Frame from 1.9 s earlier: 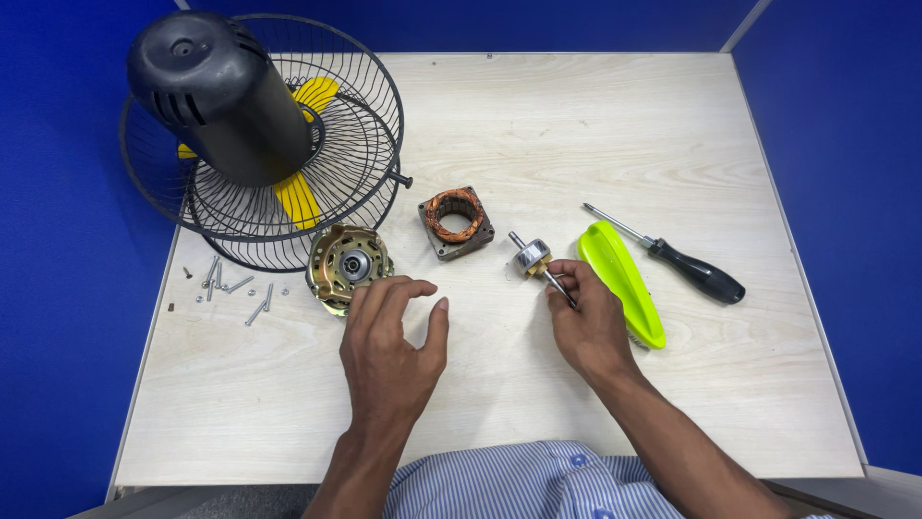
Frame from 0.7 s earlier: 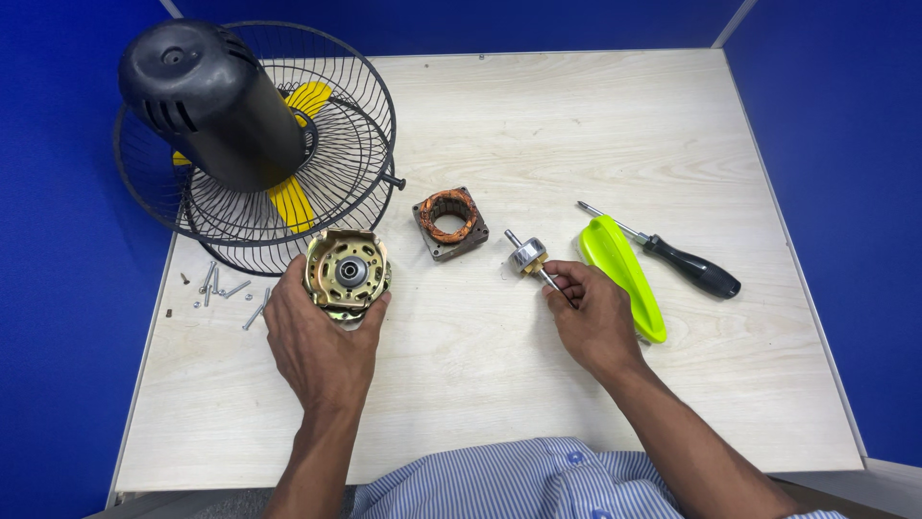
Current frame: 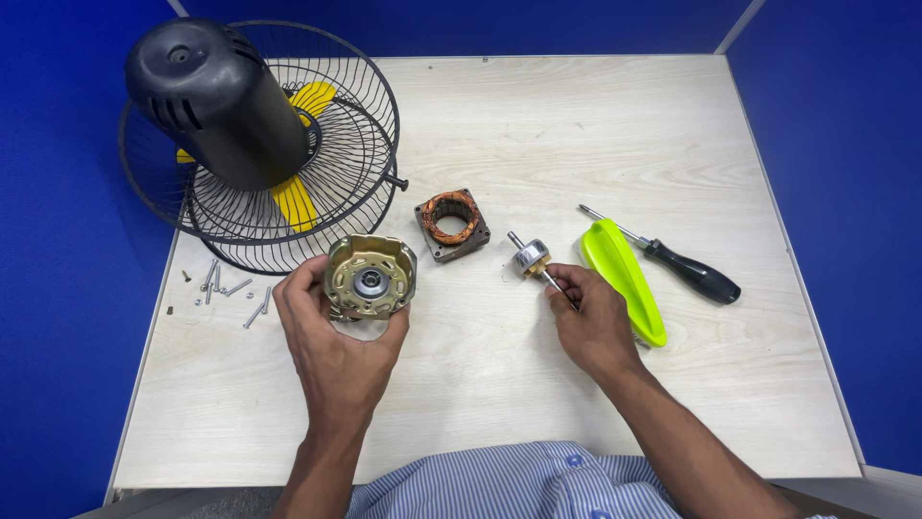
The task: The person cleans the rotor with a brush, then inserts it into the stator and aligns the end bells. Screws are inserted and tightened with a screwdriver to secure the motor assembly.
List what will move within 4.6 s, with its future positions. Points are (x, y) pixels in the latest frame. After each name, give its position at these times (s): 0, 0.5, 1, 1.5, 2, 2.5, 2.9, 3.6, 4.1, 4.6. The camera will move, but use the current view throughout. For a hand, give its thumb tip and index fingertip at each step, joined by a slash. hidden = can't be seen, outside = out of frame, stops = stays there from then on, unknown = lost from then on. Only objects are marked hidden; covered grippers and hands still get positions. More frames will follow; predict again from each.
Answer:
brass-coloured motor end bell: (369, 278) (427, 268) (474, 227) (497, 205) (516, 201) (539, 218) (538, 201) (521, 239) (481, 247) (426, 251)
metal rotor with shaft: (532, 257) (542, 254) (583, 216) (531, 232) (531, 235) (526, 204) (536, 229) (526, 232) (482, 242) (429, 245)
left hand: (405, 306)/(323, 257) (450, 301)/(368, 238) (431, 215)/(459, 191) (436, 181)/(491, 195) (490, 190)/(500, 202) (559, 224)/(495, 167) (515, 205)/(512, 189) (471, 205)/(534, 208) (423, 226)/(477, 216) (367, 234)/(434, 223)
right hand: (552, 294)/(550, 276) (559, 280)/(553, 279) (587, 239)/(594, 228) (547, 256)/(555, 243) (547, 259)/(554, 247) (558, 250)/(553, 235) (544, 249)/(543, 226) (550, 233)/(561, 220) (568, 238)/(564, 211) (493, 279)/(471, 222)

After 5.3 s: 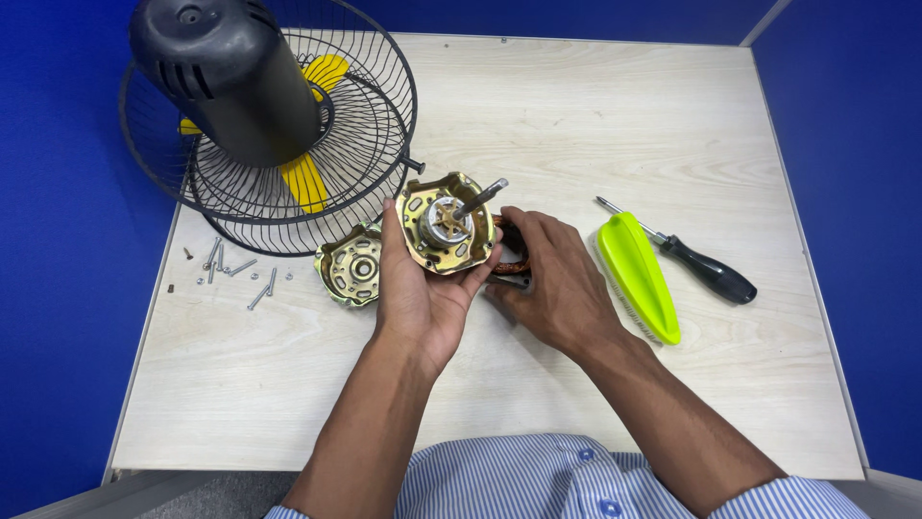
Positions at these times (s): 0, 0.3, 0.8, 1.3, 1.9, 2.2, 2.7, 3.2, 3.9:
brass-coloured motor end bell: (447, 225) (463, 215) (482, 210) (489, 218) (511, 202) (527, 190) (529, 181) (525, 177) (503, 189)
metal rotor with shaft: (448, 221) (463, 211) (482, 203) (491, 211) (526, 201) (612, 207) (616, 205) (610, 208) (545, 209)
stator with copper windings: (510, 257) (534, 254) (628, 183) (625, 186) (593, 195) (587, 196) (588, 200) (586, 202) (566, 210)
left hand: (386, 206)/(453, 198) (402, 194)/(465, 186) (423, 187)/(484, 187) (437, 194)/(493, 196) (478, 173)/(520, 173) (502, 174)/(536, 165) (510, 179)/(530, 159) (513, 184)/(537, 175) (503, 181)/(525, 183)
right hand: (487, 297)/(507, 206) (503, 288)/(544, 229) (602, 193)/(613, 161) (595, 202)/(605, 154) (561, 217)/(596, 160) (552, 223)/(598, 168) (550, 222)/(585, 172) (543, 225)/(578, 173) (505, 263)/(581, 163)

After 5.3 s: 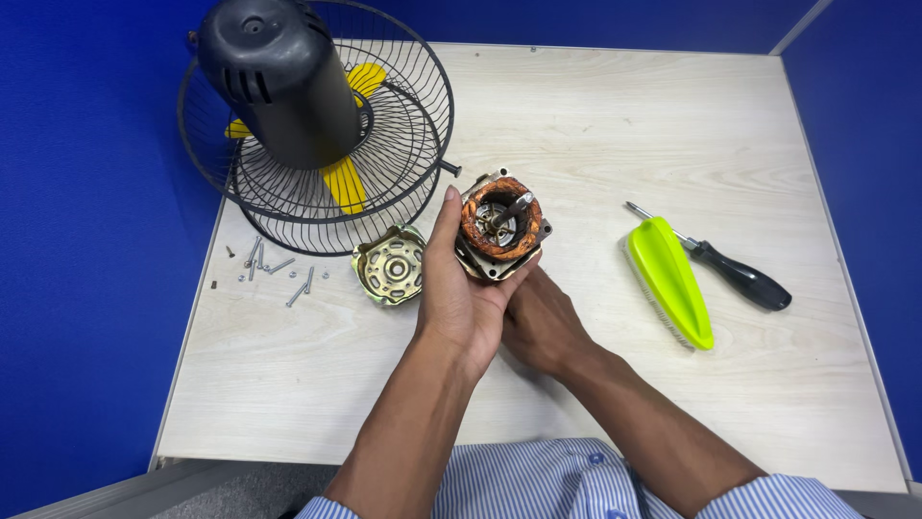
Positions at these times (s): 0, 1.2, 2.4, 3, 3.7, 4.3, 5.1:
brass-coloured motor end bell: (483, 259) (463, 260) (473, 233) (479, 233) (500, 236) (507, 224) (489, 216)
brass-coloured motor end bell: (392, 267) (568, 241) (613, 204) (566, 206) (560, 216) (564, 216) (545, 218)
metal rotor with shaft: (500, 222) (472, 218) (523, 225) (548, 219) (583, 211) (588, 213) (580, 220)
stator with copper windings: (501, 222) (474, 216) (516, 230) (510, 235) (512, 230) (520, 222) (505, 215)
left hand: (446, 194)/(497, 193) (421, 191)/(467, 186) (487, 199)/(483, 215) (494, 202)/(489, 219) (474, 198)/(525, 196) (488, 210)/(508, 201) (565, 229)/(501, 196)
right hand: (493, 317)/(492, 281) (585, 262)/(585, 246) (655, 191)/(617, 177) (542, 252)/(614, 159) (532, 254)/(593, 173) (533, 259)/(586, 180) (550, 281)/(575, 179)

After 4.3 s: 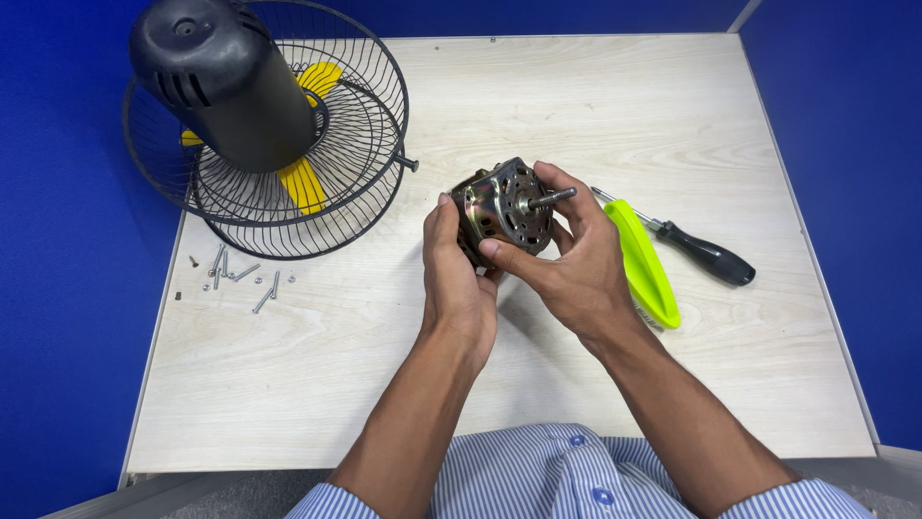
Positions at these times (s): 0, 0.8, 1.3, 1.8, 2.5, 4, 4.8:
brass-coloured motor end bell: (462, 219) (441, 213) (438, 213) (465, 205) (471, 216) (465, 228) (456, 230)
brass-coloured motor end bell: (513, 208) (494, 211) (492, 216) (507, 235) (513, 236) (514, 235) (498, 224)
metal rotor with shaft: (540, 202) (532, 210) hidden hidden hidden (543, 246) (511, 220)
stator with copper windings: (474, 216) (457, 210) (461, 213) (486, 222) (493, 227) (488, 234) (467, 227)
left hand: (439, 207)/(463, 196) (514, 220)/(455, 192) (520, 233)/(458, 190) (519, 253)/(450, 198) (532, 268)/(454, 212) (534, 271)/(450, 226) (490, 234)/(454, 224)
right hand: (486, 253)/(536, 169) (505, 273)/(524, 169) (513, 235)/(532, 181) (507, 237)/(518, 206) (514, 232)/(532, 216) (506, 234)/(531, 214) (556, 203)/(543, 206)

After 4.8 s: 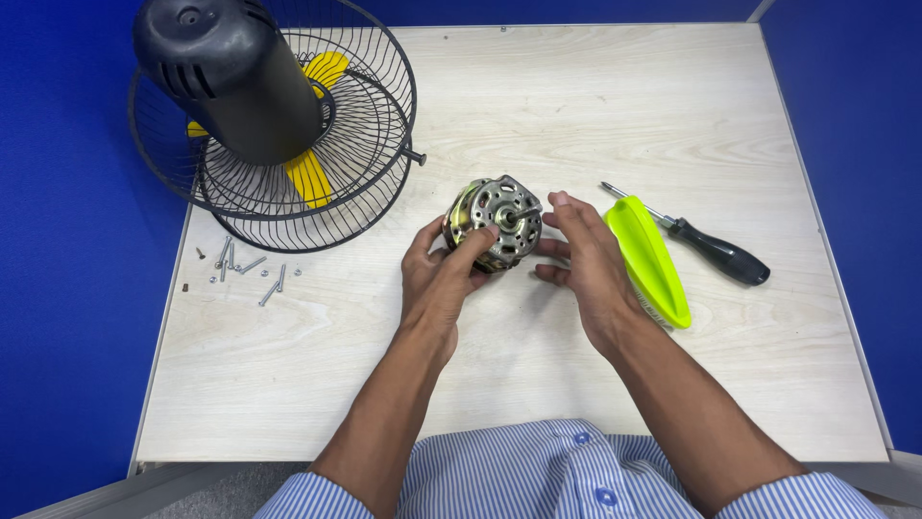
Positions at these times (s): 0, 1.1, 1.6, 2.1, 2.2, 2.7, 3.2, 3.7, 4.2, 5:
brass-coloured motor end bell: (460, 225) (491, 274) (495, 271) (498, 270) (496, 269) (489, 267) (488, 269) (493, 270) (484, 248) (477, 212)
brass-coloured motor end bell: (503, 219) (505, 233) (503, 230) (507, 227) (507, 226) (503, 225) (502, 225) (508, 229) (523, 228) (527, 220)
metal rotor with shaft: (516, 215) (512, 222) (509, 220) (514, 217) (515, 216) (508, 216) (508, 218) (518, 223) (539, 224) (556, 220)
stator with copper windings: (471, 222) (497, 268) (499, 266) (502, 264) (501, 263) (493, 260) (493, 261) (497, 263) (492, 237) (498, 218)
long silver screw: (281, 278) (281, 278) (281, 278) (281, 278) (281, 278) (281, 278) (280, 282) (407, 264) (431, 250) (480, 223)
left hand: (494, 229)/(458, 219) (487, 238)/(493, 258) (489, 237)/(491, 257) (495, 231)/(477, 239) (494, 230)/(464, 237) (345, 281)/(330, 269) (293, 292)/(282, 288) (414, 266)/(420, 263) (460, 238)/(475, 241) (476, 233)/(480, 226)
right hand: (562, 198)/(549, 201) (539, 216)/(522, 222) (532, 214)/(530, 219) (536, 213)/(533, 219) (536, 212)/(533, 220) (531, 213)/(527, 222) (529, 215)/(529, 222) (541, 215)/(528, 216) (561, 222)/(546, 212) (602, 205)/(537, 209)

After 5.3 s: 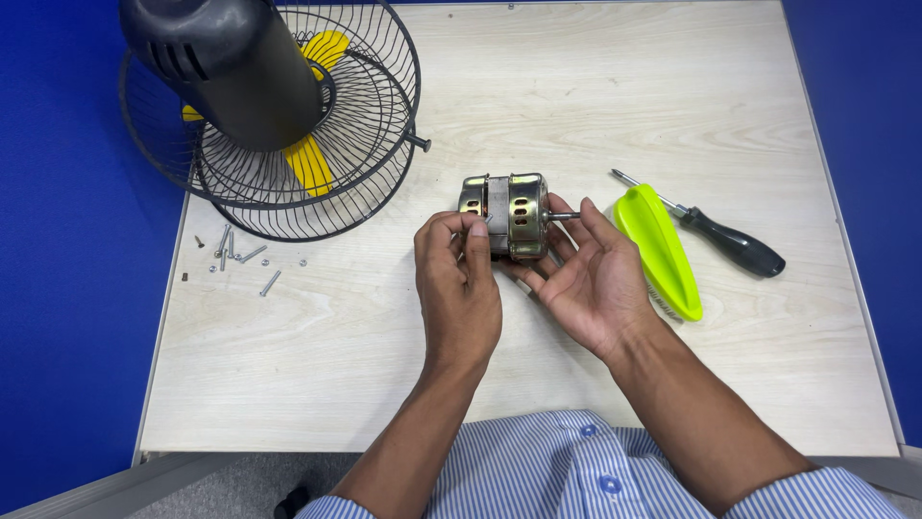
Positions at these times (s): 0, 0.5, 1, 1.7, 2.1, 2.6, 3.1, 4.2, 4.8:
brass-coloured motor end bell: (474, 205) (491, 196) (485, 210) (497, 222) (497, 216) (499, 226) (499, 228) (494, 232) (493, 233)
brass-coloured motor end bell: (527, 216) (560, 209) (544, 211) (548, 221) (548, 218) (550, 220) (549, 223) stops
metal rotor with shaft: (556, 216) (571, 212) (586, 208) (590, 217) (590, 212) (592, 216) (592, 217) (587, 216) (585, 214)
stator with copper windings: (498, 213) (521, 209) (509, 213) (522, 222) (522, 219) (524, 222) (522, 224) stops
long silver screw: (483, 219) (508, 223) (493, 226) hidden hidden hidden hidden hidden hidden
left hand: (479, 224)/(483, 223) (500, 229)/(503, 227) (486, 232)/(491, 233) (490, 228)/(491, 242) (507, 240)/(503, 245) (476, 220)/(486, 246) (470, 204)/(472, 237) (428, 226)/(436, 217) (426, 278)/(434, 247)
right hand: (589, 205)/(541, 200) (591, 187)/(530, 203) (562, 187)/(536, 212) (559, 196)/(537, 229) (560, 196)/(549, 222) (557, 202)/(548, 217) (556, 205)/(549, 213) (553, 209)/(542, 215) (550, 208)/(540, 215)

